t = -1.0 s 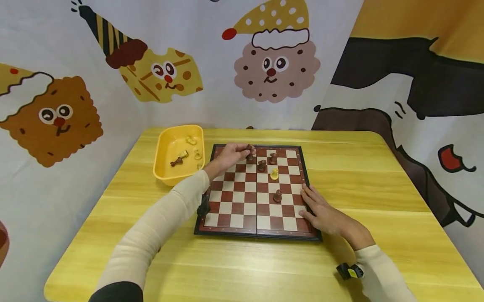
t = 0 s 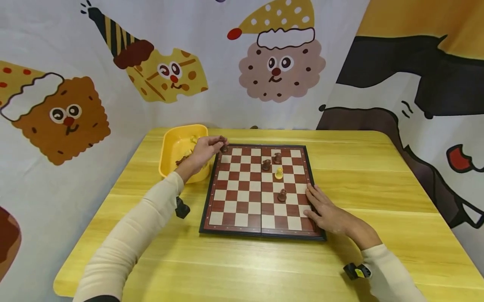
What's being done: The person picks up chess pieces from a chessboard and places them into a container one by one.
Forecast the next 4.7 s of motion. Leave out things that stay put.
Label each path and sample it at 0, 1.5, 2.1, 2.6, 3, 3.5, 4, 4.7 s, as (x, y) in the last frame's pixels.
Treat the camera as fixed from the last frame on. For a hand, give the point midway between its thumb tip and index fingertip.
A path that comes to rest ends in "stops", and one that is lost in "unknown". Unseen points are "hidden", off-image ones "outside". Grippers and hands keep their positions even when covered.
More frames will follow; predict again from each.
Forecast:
tall dark brown chess piece: (225, 146) (191, 161) stops
dark brown chess knight: (266, 165) (266, 165) (266, 165) (266, 165) (266, 165) (267, 164) (267, 163) (258, 158)
left hand: (226, 141) (197, 137) (218, 136) (241, 143) (259, 149) (271, 162) (272, 161) (262, 153)

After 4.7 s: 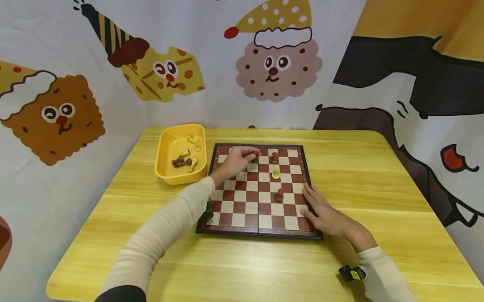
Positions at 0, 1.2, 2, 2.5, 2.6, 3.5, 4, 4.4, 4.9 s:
dark brown chess knight: (255, 158) (218, 151) (197, 168) stops
left hand: (260, 153) (221, 145) (198, 143) (225, 137) (234, 135) (274, 153) (281, 156) (279, 156) (273, 154)

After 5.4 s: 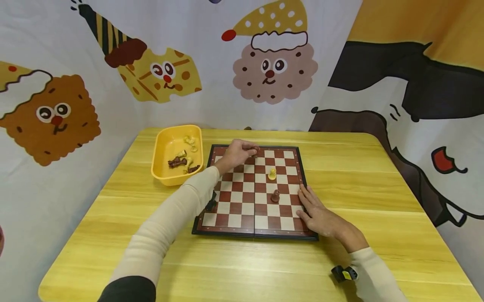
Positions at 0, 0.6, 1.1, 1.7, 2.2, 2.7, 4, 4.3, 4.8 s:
dark brown chess piece: (256, 152) (231, 148) (207, 145) (194, 161) stops
dark brown chess pawn: (275, 196) (275, 196) (275, 196) (275, 196) (275, 196) (275, 196) (275, 196) (275, 188) (253, 175)
left hand: (259, 148) (235, 144) (211, 141) (191, 138) (212, 144) (244, 158) (281, 193) (279, 184) (257, 171)

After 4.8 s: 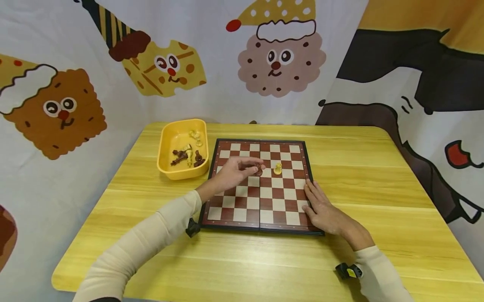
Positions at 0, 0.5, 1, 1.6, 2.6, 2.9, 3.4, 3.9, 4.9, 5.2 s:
dark brown chess pawn: (259, 170) (229, 161) (196, 155) (187, 152) hidden hidden hidden hidden hidden hidden
left hand: (262, 166) (232, 157) (197, 151) (184, 142) (211, 145) (229, 146) (253, 150) (271, 159) (285, 167) (282, 163)

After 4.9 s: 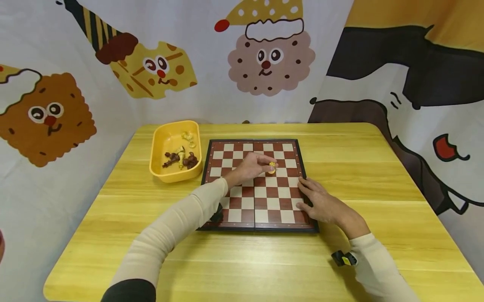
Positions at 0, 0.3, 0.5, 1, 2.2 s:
pale yellow chess pawn: (271, 168) (270, 164) (268, 161) (246, 152) (180, 152)
left hand: (278, 166) (275, 162) (272, 159) (251, 150) (183, 149)

